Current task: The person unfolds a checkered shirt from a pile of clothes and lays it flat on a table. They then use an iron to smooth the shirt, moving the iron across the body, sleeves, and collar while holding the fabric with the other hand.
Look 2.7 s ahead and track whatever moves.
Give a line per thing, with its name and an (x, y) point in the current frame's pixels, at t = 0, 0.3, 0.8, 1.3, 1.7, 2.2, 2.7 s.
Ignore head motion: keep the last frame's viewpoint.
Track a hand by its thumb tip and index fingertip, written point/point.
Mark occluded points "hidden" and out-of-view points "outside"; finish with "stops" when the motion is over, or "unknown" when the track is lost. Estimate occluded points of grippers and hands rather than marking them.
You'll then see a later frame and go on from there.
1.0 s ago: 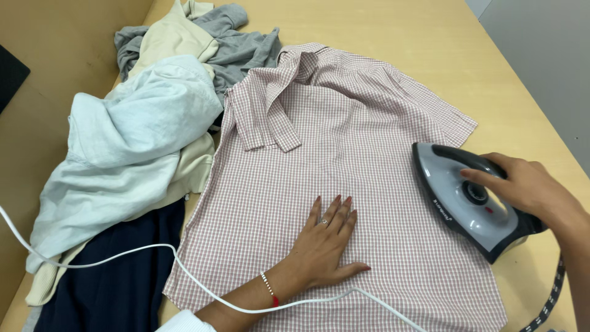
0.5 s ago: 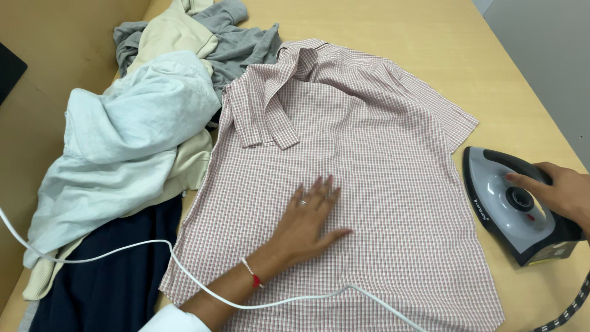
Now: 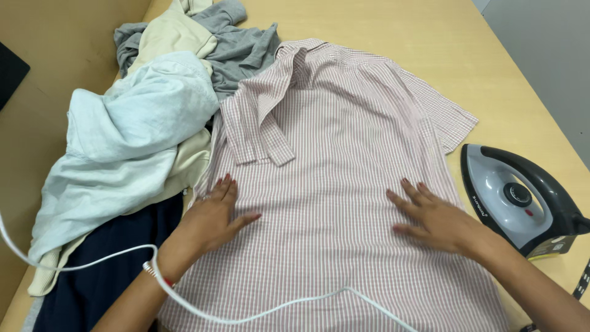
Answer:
gray and black iron: (519, 198) (519, 198) (519, 198) (519, 198) (519, 198) (519, 198) (556, 208)
pink checkered shirt: (332, 189) (338, 220) (331, 208) (326, 199) (322, 194) (326, 198) (326, 198)
left hand: (261, 217)/(233, 182) (274, 242)/(258, 247) (272, 156)/(251, 134) (324, 189)/(315, 161) (347, 238)/(340, 188) (443, 273)/(447, 216) (419, 235)/(423, 199)
right hand: (395, 230)/(392, 195) (415, 233)/(409, 223) (389, 141)/(396, 118) (417, 131)/(423, 121) (447, 126)/(448, 105) (510, 181)/(540, 143) (540, 189)/(556, 163)

